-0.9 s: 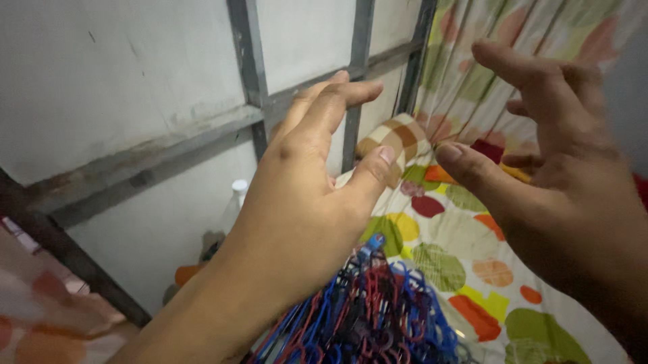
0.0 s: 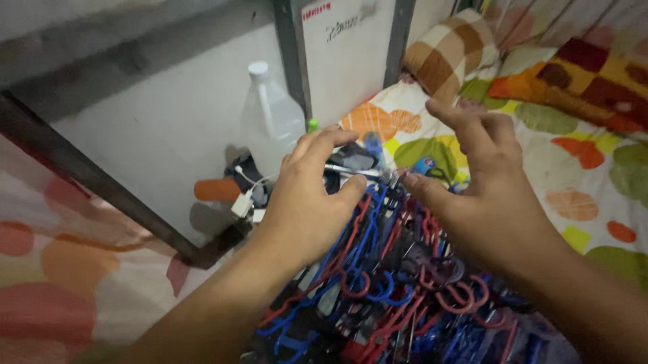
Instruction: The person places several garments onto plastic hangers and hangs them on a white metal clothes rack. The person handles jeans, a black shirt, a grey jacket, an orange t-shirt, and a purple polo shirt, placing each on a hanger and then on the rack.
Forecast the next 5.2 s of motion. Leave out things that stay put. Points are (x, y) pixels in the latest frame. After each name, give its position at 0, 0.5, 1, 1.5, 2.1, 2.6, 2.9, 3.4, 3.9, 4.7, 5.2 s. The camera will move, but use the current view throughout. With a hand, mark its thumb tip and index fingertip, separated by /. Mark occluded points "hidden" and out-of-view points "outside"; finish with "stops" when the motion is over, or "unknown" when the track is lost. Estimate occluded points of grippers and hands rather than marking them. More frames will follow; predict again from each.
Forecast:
red plastic hanger: (329, 261) (329, 261) (327, 257) (360, 250) (594, 271) outside outside outside outside hidden hidden
left hand: (359, 178)/(351, 134) (346, 258)/(337, 226) (326, 277)/(326, 271) (365, 255)/(361, 252) (571, 280)/(563, 282) outside outside outside outside unknown
right hand: (409, 184)/(436, 106) (391, 241)/(405, 188) (390, 258)/(402, 212) (394, 262)/(394, 267) (567, 235)/(533, 249) outside outside outside outside unknown

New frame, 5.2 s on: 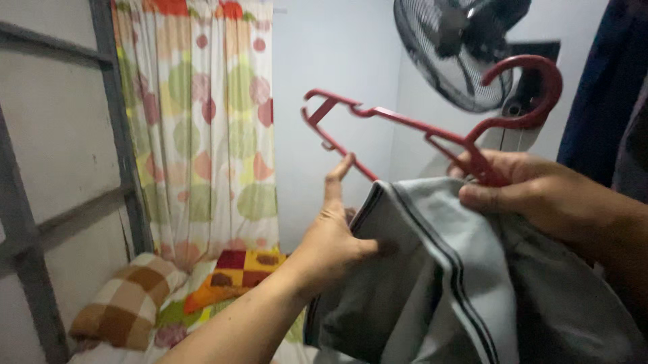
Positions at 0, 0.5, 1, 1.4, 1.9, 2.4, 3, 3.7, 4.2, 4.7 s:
red plastic hanger: (446, 177) (527, 76) (510, 100) outside outside (454, 85) (499, 60) (614, 8) outside outside
grey polo shirt with striped collar: (451, 278) (461, 204) (359, 184) (332, 172) (400, 131) (419, 136) (470, 142) (527, 127) outside outside
left hand: (387, 248)/(347, 161) (355, 104)/(379, 118) (377, 59)/(359, 74) (397, 49)/(387, 62) (318, 4)/(334, 13) outside (419, 33)/(399, 56) outside outside outside
right hand: (461, 191)/(454, 185) (542, 90)/(532, 90) (523, 51)/(503, 84) outside outside (491, 86)/(479, 89) (538, 8)/outside outside outside outside

